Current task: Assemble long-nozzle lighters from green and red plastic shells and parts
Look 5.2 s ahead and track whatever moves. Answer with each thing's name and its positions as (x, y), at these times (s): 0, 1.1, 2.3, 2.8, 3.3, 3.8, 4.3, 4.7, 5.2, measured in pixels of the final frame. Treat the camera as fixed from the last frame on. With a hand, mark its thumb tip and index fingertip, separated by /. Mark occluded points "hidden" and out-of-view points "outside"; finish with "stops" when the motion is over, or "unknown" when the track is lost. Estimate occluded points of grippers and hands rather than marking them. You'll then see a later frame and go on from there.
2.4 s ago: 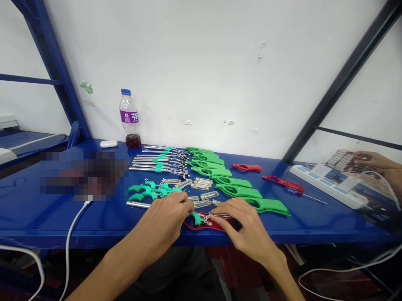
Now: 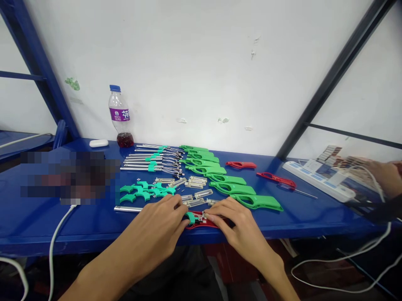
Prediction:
red plastic shell half: (276, 179) (276, 179) (270, 173) (270, 158) (193, 204) (196, 192) (201, 210) (199, 215) (199, 216)
left hand: (183, 217)/(185, 220) (186, 222)/(193, 218) (169, 193)/(164, 198) (161, 186)/(169, 178) (176, 204)/(184, 196) (168, 192)/(166, 204) (171, 207)/(178, 206) (169, 212)/(176, 215) (168, 210)/(175, 214)
right hand: (209, 215)/(203, 218) (211, 214)/(208, 217) (269, 173)/(269, 168) (266, 161)/(263, 156) (203, 192)/(189, 196) (205, 183)/(196, 189) (203, 220)/(199, 202) (203, 228)/(199, 213) (204, 226)/(198, 212)

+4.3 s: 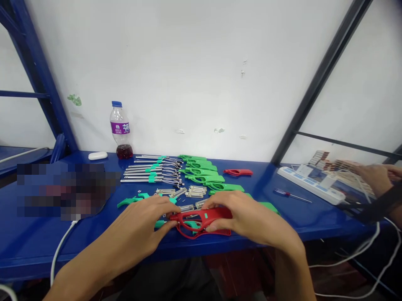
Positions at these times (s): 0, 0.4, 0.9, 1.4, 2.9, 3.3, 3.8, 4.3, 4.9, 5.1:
red lighter body with long metal nozzle: (195, 228) (194, 229) (194, 229) (195, 228) (204, 209) (205, 206) (197, 205) stops
red plastic shell half: (204, 219) (203, 225) (202, 225) (203, 225) (215, 206) (216, 204) (207, 202) stops
left hand: (175, 218)/(181, 216) (172, 223)/(179, 225) (171, 222)/(178, 225) (172, 223)/(179, 221) (170, 206)/(181, 196) (168, 202)/(180, 197) (161, 195)/(176, 191) (148, 200)/(174, 190) (161, 200)/(178, 192) (163, 199)/(178, 190)
right hand: (206, 229)/(202, 212) (206, 238)/(202, 222) (207, 235)/(201, 221) (221, 238)/(215, 220) (217, 207)/(222, 214) (218, 208)/(220, 214) (209, 209)/(213, 219) (205, 200)/(207, 213) (204, 201)/(219, 221) (206, 199)/(210, 214)

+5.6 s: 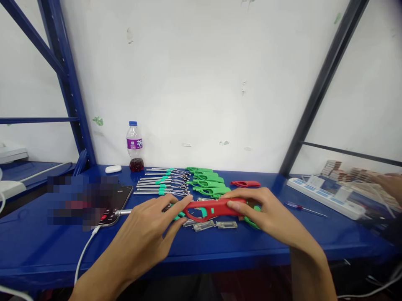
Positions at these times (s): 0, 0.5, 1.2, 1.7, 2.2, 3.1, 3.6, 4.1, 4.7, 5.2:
red lighter body with long metal nozzle: (203, 212) (192, 223) (185, 240) (189, 239) (188, 241) (187, 240) (188, 236) stops
red plastic shell half: (214, 208) (203, 220) (194, 240) (199, 239) (198, 242) (197, 241) (198, 237) stops
small screwdriver: (304, 209) (304, 209) (292, 205) (307, 182) (216, 191) (202, 204) (205, 199) (209, 202) (210, 206) (216, 206)
left hand: (181, 214)/(193, 198) (186, 225)/(191, 214) (182, 253)/(187, 226) (183, 253)/(192, 224) (180, 248)/(191, 231) (177, 249)/(190, 227) (183, 237)/(191, 228) (185, 209)/(194, 205) (197, 210)/(192, 216) (197, 206)/(189, 217)
right hand: (227, 202)/(219, 203) (239, 191)/(234, 207) (289, 205)/(288, 203) (301, 178)/(310, 172) (211, 192)/(205, 190) (195, 206)/(195, 208) (196, 199)/(195, 203) (193, 202)/(192, 208) (192, 209)/(195, 216) (198, 214)/(201, 215)

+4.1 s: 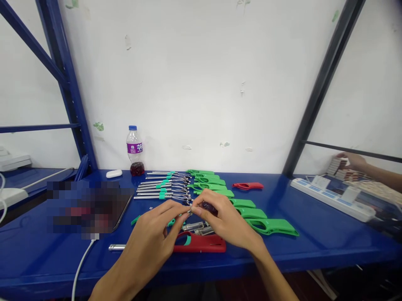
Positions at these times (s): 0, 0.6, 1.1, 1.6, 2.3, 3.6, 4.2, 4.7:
small screwdriver: (209, 207) (209, 212) (216, 212) (215, 211) (216, 218) (230, 224) stops
left hand: (185, 215)/(194, 210) (196, 216)/(192, 221) (196, 211)/(189, 223) (196, 210)/(190, 208) (202, 226)/(190, 219) (187, 238)/(191, 227) (186, 245)/(190, 234) (186, 246)/(189, 235)
right hand: (192, 207)/(192, 213) (192, 215)/(195, 222) (198, 220)/(201, 221) (194, 224)/(195, 218) (195, 225)/(194, 227) (225, 232)/(224, 235) (222, 236)/(225, 238) (220, 235)/(224, 238)

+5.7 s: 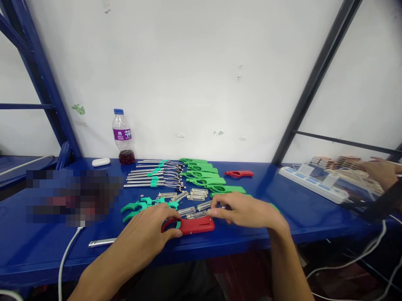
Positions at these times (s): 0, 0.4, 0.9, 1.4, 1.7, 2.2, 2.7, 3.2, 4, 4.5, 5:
small screwdriver: (222, 207) (221, 207) (215, 208) (215, 209) (212, 207) (214, 209) (211, 210) (214, 207) (217, 200) (216, 203) (216, 198)
right hand: (208, 211)/(216, 217) (225, 163)/(237, 188) (219, 166)/(233, 187) (218, 166)/(232, 189) (213, 169)/(228, 191) (218, 167)/(232, 190) (208, 171)/(224, 192) (211, 173)/(225, 193) (215, 171)/(224, 192) (219, 176)/(213, 195) (207, 189)/(206, 190)

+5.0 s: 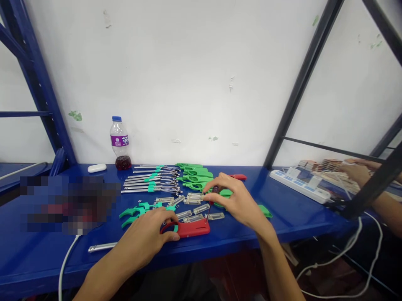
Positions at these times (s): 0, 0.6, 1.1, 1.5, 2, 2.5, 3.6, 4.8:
right hand: (203, 194)/(202, 194) (209, 194)/(222, 200) (217, 184)/(212, 197) (213, 186)/(222, 192) (219, 186)/(214, 194) (212, 194)/(220, 192) (208, 190)/(207, 192) (212, 192)/(214, 197)

